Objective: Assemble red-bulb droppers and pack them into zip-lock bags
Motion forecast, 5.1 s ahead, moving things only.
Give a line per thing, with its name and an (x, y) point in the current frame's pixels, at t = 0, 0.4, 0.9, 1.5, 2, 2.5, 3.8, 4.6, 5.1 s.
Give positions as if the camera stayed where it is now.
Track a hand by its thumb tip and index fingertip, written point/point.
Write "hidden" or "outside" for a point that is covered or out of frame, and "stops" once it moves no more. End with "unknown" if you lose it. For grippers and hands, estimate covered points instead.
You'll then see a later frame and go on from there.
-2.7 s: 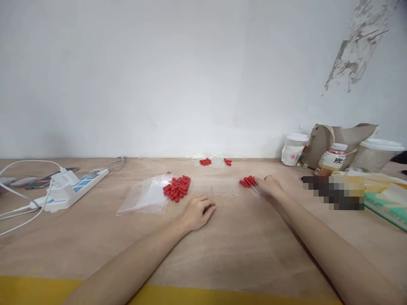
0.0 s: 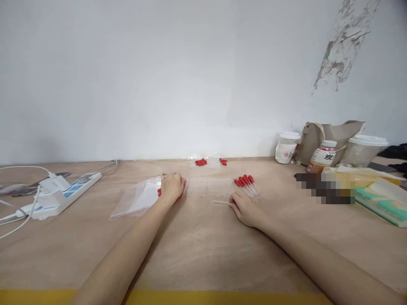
red rubber bulb: hidden (216, 200) (214, 200) (211, 200) (210, 201) (213, 209) (238, 174) (253, 179) (254, 178)
clear glass dropper tube: (222, 202) (226, 194) (230, 190) (221, 199) (220, 201) (223, 208) (244, 183) (258, 186) (258, 186)
left hand: (184, 178)/(181, 183) (217, 198)/(213, 197) (216, 212)/(216, 211) (209, 201)/(215, 201) (213, 204)/(215, 204) (216, 210)/(217, 212) (210, 206)/(212, 201) (210, 207)/(213, 207) (210, 207)/(213, 207)
right hand: (233, 204)/(232, 206) (237, 196)/(233, 197) (236, 194)/(232, 194) (229, 201)/(225, 203) (228, 203)/(224, 206) (229, 207)/(225, 210) (244, 187)/(244, 192) (253, 184)/(254, 186) (251, 184)/(252, 184)

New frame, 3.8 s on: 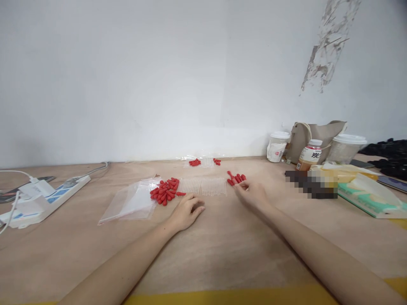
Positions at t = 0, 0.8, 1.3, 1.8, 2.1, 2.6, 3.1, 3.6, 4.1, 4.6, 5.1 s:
red rubber bulb: (230, 174) (245, 178) stops
clear glass dropper tube: (236, 182) (250, 185) (250, 185) hidden hidden hidden (251, 187) stops
red rubber bulb: (181, 194) (181, 194) (181, 194) (181, 194) (182, 193) (185, 192) (199, 202) (200, 204) (202, 210) (203, 214) (198, 211)
clear glass dropper tube: hidden hidden hidden hidden hidden (222, 180) (214, 198) (210, 204) (211, 209) stops
left hand: (203, 207)/(205, 202) (203, 208)/(206, 207) (203, 208)/(206, 207) (202, 207)/(205, 207) (183, 193)/(185, 192) (185, 195)/(187, 195) (201, 204)/(204, 205) (202, 206)/(205, 207) (204, 211)/(205, 214) (206, 214)/(205, 215) (204, 212)/(199, 213)
right hand: (237, 187)/(237, 191) (245, 183)/(247, 185) (243, 184)/(244, 184) (228, 187)/(228, 184) (226, 187)/(226, 186) (224, 186)/(222, 186) (220, 200)/(216, 201) (218, 204)/(213, 206) (219, 208)/(217, 213) (217, 211)/(219, 217) (218, 209)/(214, 210)

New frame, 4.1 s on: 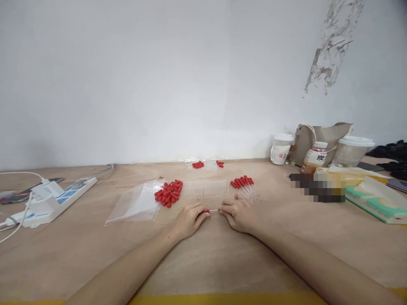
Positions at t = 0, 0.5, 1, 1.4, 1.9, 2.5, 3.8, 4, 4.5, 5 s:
red rubber bulb: (206, 212) (207, 215) (202, 212) (229, 175) (250, 180) hidden hidden hidden hidden hidden
clear glass dropper tube: (215, 211) (216, 214) (213, 211) (237, 184) (254, 188) hidden hidden hidden hidden hidden
red rubber bulb: hidden hidden hidden hidden hidden hidden hidden (204, 203) (206, 207) (208, 211)
clear glass dropper tube: hidden hidden hidden hidden hidden hidden (225, 197) (222, 201) (218, 206) (217, 211)
left hand: (209, 213)/(209, 216) (211, 216)/(209, 217) (208, 214)/(203, 215) (202, 208)/(204, 204) stops
right hand: (223, 210)/(221, 215) (221, 213)/(223, 219) (222, 211)/(218, 212) (242, 189)/(240, 191) (248, 186)/(250, 185) (230, 186)/(233, 188) (233, 202)/(227, 201) (230, 203)/(227, 205) (226, 207)/(224, 209) (225, 209)/(221, 211)

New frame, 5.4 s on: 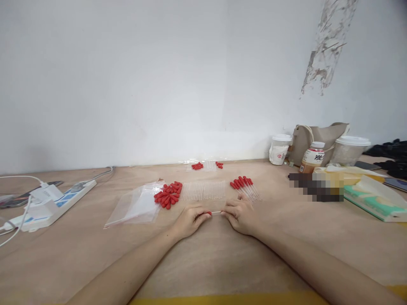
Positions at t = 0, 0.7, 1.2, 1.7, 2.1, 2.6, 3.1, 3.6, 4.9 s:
red rubber bulb: (207, 213) (204, 216) (208, 207) (250, 180) (258, 181) (251, 182) stops
clear glass dropper tube: (217, 213) (214, 215) (220, 208) (255, 187) (256, 189) stops
left hand: (210, 214)/(212, 217) (211, 217)/(211, 220) (205, 214)/(207, 204) (204, 214)/(209, 212) (204, 213)/(209, 211) (204, 214)/(209, 211) (204, 214)/(209, 211) (204, 213)/(209, 211) (185, 196)/(187, 196)
right hand: (224, 211)/(224, 216) (219, 214)/(222, 222) (228, 207)/(227, 210) (251, 185)/(250, 185) (252, 187)/(252, 187) (259, 185)/(264, 185) (256, 187)/(256, 188) (231, 186)/(232, 185) (234, 199)/(231, 201)

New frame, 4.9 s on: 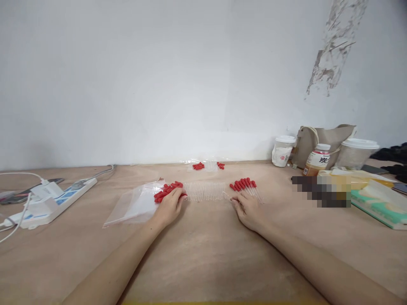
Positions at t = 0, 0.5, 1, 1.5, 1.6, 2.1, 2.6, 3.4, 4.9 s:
red rubber bulb: (183, 197) (206, 208) (208, 210) (209, 214) (210, 215) (209, 215) (210, 221) (207, 220) (253, 184)
clear glass dropper tube: (228, 197) (223, 203) (219, 210) (218, 214) (219, 214) (218, 215) (220, 219) (218, 218) hidden
left hand: (185, 197)/(188, 197) (207, 211)/(210, 201) (210, 211)/(214, 211) (213, 217)/(215, 219) (213, 217)/(215, 219) (212, 217)/(212, 218) (214, 222)/(216, 224) (216, 225)/(210, 224) (207, 217)/(211, 212)
right hand: (235, 201)/(232, 202) (233, 207)/(229, 208) (230, 211)/(224, 213) (228, 213)/(224, 217) (228, 214)/(225, 218) (224, 215)/(228, 223) (226, 216)/(228, 222) (222, 216)/(225, 224) (230, 188)/(234, 192)

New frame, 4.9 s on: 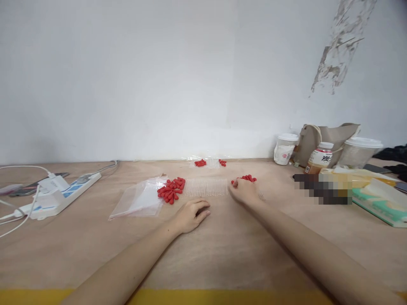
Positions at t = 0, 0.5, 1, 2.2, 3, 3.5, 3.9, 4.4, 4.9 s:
red rubber bulb: hidden hidden hidden (196, 198) (205, 202) (208, 210) (206, 213) (222, 186) (252, 180)
clear glass dropper tube: hidden hidden (228, 194) (223, 198) (216, 202) (216, 209) (216, 212) (232, 194) (256, 188)
left hand: (209, 211)/(213, 206) (209, 211)/(212, 208) (180, 191)/(179, 189) (201, 199)/(200, 198) (208, 205)/(210, 207) (211, 211)/(213, 214) (213, 215)/(213, 217) (201, 204)/(202, 195) (185, 196)/(182, 190)
right hand: (232, 184)/(235, 189) (230, 187)/(230, 188) (236, 197)/(236, 198) (234, 201)/(229, 201) (226, 205)/(221, 206) (228, 206)/(221, 209) (223, 210)/(222, 215) (236, 195)/(236, 199) (247, 184)/(251, 191)

